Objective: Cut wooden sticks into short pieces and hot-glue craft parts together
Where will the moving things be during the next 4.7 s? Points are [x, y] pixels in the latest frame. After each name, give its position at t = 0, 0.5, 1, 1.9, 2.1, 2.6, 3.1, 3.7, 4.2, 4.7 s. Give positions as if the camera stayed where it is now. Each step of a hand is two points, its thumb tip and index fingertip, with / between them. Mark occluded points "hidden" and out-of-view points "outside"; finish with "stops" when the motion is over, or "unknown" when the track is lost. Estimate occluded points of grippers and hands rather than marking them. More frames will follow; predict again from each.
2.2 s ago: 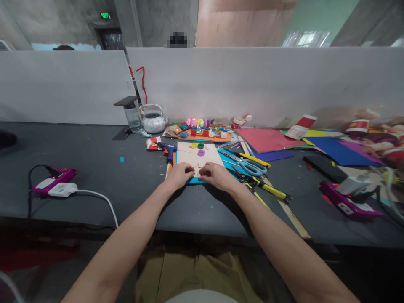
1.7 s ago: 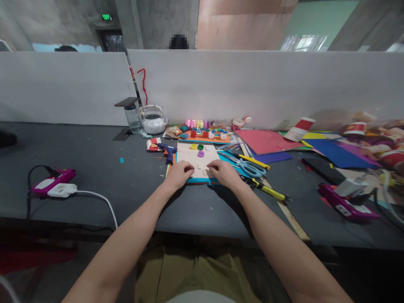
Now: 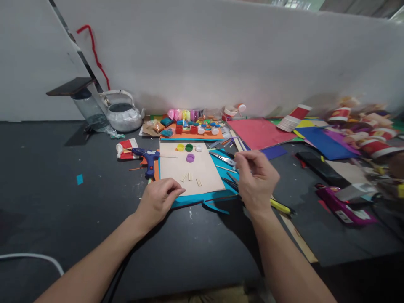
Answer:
yellow and black snips: [259, 215] [259, 215] [255, 184] [236, 168] stops
yellow utility knife with black grip: [280, 206] [267, 199] [261, 172] [258, 171] stops
short wooden stick piece: [199, 182] [199, 182] [199, 182] hidden hidden hidden [197, 181] hidden hidden [189, 181]
left hand: [182, 188]/[178, 193] [171, 178]/[169, 185] [172, 179]/[170, 186] [166, 176]/[159, 183] [166, 176]/[159, 184] [171, 180]/[171, 178] [176, 185]/[178, 176] [186, 184]/[187, 182] [186, 183]/[188, 176] [184, 183]/[184, 180]
right hand: [240, 155]/[237, 157] [268, 201]/[270, 203] [271, 177]/[269, 178] [200, 181]/[200, 178] [189, 182]/[189, 180] [190, 184]/[190, 181] [198, 183]/[195, 176] [194, 185]/[197, 183] [189, 184]/[190, 181] [192, 181]/[194, 182]

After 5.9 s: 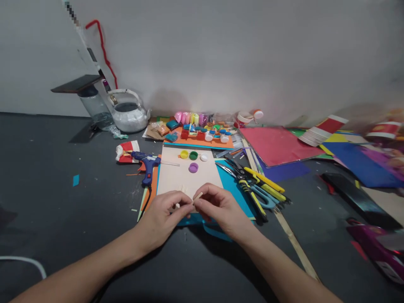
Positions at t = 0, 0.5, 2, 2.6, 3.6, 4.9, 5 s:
yellow and black snips: [244, 185] [247, 185] [215, 172] [200, 200] [204, 203] stops
short wooden stick piece: [192, 202] [187, 188] [178, 188] [177, 195] stops
left hand: [193, 205]/[193, 211] [181, 194]/[184, 196] [173, 189]/[180, 190] [176, 193]/[186, 196] [176, 194]/[187, 199] stops
right hand: [195, 198]/[197, 201] [244, 195]/[257, 184] [207, 197]/[202, 188] [205, 218]/[199, 199] [208, 217]/[204, 197] [212, 220]/[208, 209] [212, 219]/[210, 212]

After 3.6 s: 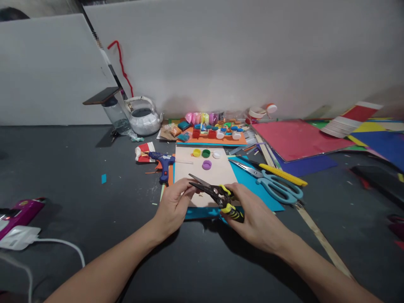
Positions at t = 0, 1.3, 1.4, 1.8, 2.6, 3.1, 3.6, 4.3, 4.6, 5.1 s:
left hand: [194, 187]/[204, 191] [194, 188]/[201, 192] [195, 189]/[202, 192] [194, 187]/[200, 194] [195, 187]/[196, 200] [192, 185]/[198, 190] stops
right hand: [226, 211]/[220, 192] [229, 214]/[225, 203] [229, 213]/[228, 206] [225, 215]/[224, 206] [226, 213]/[223, 200] [220, 213]/[224, 208] stops

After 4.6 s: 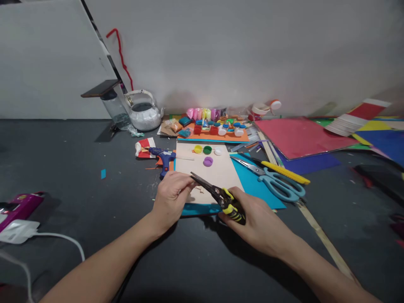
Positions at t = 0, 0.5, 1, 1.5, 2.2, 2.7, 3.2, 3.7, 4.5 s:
yellow and black snips: [222, 198] [224, 196] [223, 197] [225, 190] [230, 184] [223, 192] [224, 195] [225, 198] [226, 198]
long thin wooden stick: hidden hidden hidden hidden [191, 163] [191, 172] [203, 175] stops
short wooden stick piece: [198, 181] [198, 180] [194, 180] [189, 180] hidden hidden hidden hidden hidden
left hand: [195, 182]/[200, 187] [196, 183]/[202, 186] [195, 183]/[202, 189] [189, 174]/[189, 175] [178, 164]/[183, 162] [182, 167]/[189, 171] [199, 179]/[205, 188] [199, 182]/[203, 194] [202, 183]/[200, 181]
right hand: [222, 211]/[228, 205] [223, 210]/[229, 205] [226, 209]/[231, 206] [225, 204]/[226, 194] [225, 200]/[229, 190] [223, 207]/[225, 195] [221, 212]/[223, 193] [224, 220]/[221, 199] [224, 215]/[224, 206]

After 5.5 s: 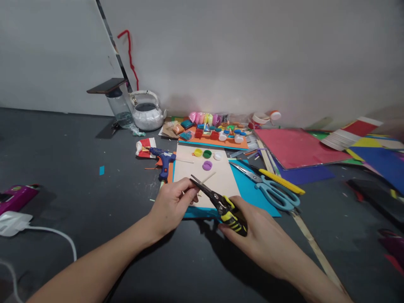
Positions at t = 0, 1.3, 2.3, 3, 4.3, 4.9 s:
yellow and black snips: [222, 205] [222, 204] [223, 204] [222, 203] [243, 193] [243, 193]
long thin wooden stick: [205, 180] [207, 181] [207, 181] [205, 180] [215, 195] hidden
left hand: [196, 188]/[198, 198] [197, 189]/[200, 199] [202, 189]/[201, 199] [202, 187]/[200, 198] [205, 199]/[207, 203] [206, 196]/[209, 204]
right hand: [222, 223]/[225, 211] [223, 219]/[224, 210] [227, 220]/[226, 211] [225, 218]/[225, 209] [225, 201]/[223, 189] [222, 198]/[222, 205]

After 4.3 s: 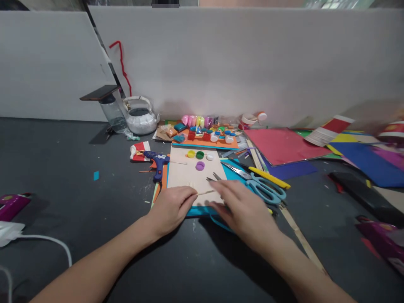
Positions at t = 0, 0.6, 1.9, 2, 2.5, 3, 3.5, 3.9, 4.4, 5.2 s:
yellow and black snips: [222, 183] [222, 183] [241, 170] [244, 171] [223, 193] [217, 201] [221, 198] [219, 203] stops
long thin wooden stick: [206, 193] hidden [210, 206] [210, 206] [210, 206] [210, 206] [210, 206] hidden hidden hidden
left hand: [196, 197]/[199, 201] [197, 193]/[200, 202] [191, 184]/[195, 187] [191, 183]/[195, 187] [193, 191]/[195, 191] [191, 193]/[196, 195] [190, 191]/[197, 193] [191, 191]/[196, 202] [190, 190]/[195, 204] [191, 189]/[192, 202]
right hand: [215, 197]/[213, 187] [213, 195]/[214, 202] [235, 179]/[233, 172] [233, 181]/[229, 174] [219, 206]/[219, 191] [222, 216]/[220, 204] [218, 212]/[222, 207] [222, 216]/[222, 207] [218, 216]/[223, 208] [216, 215]/[221, 209]

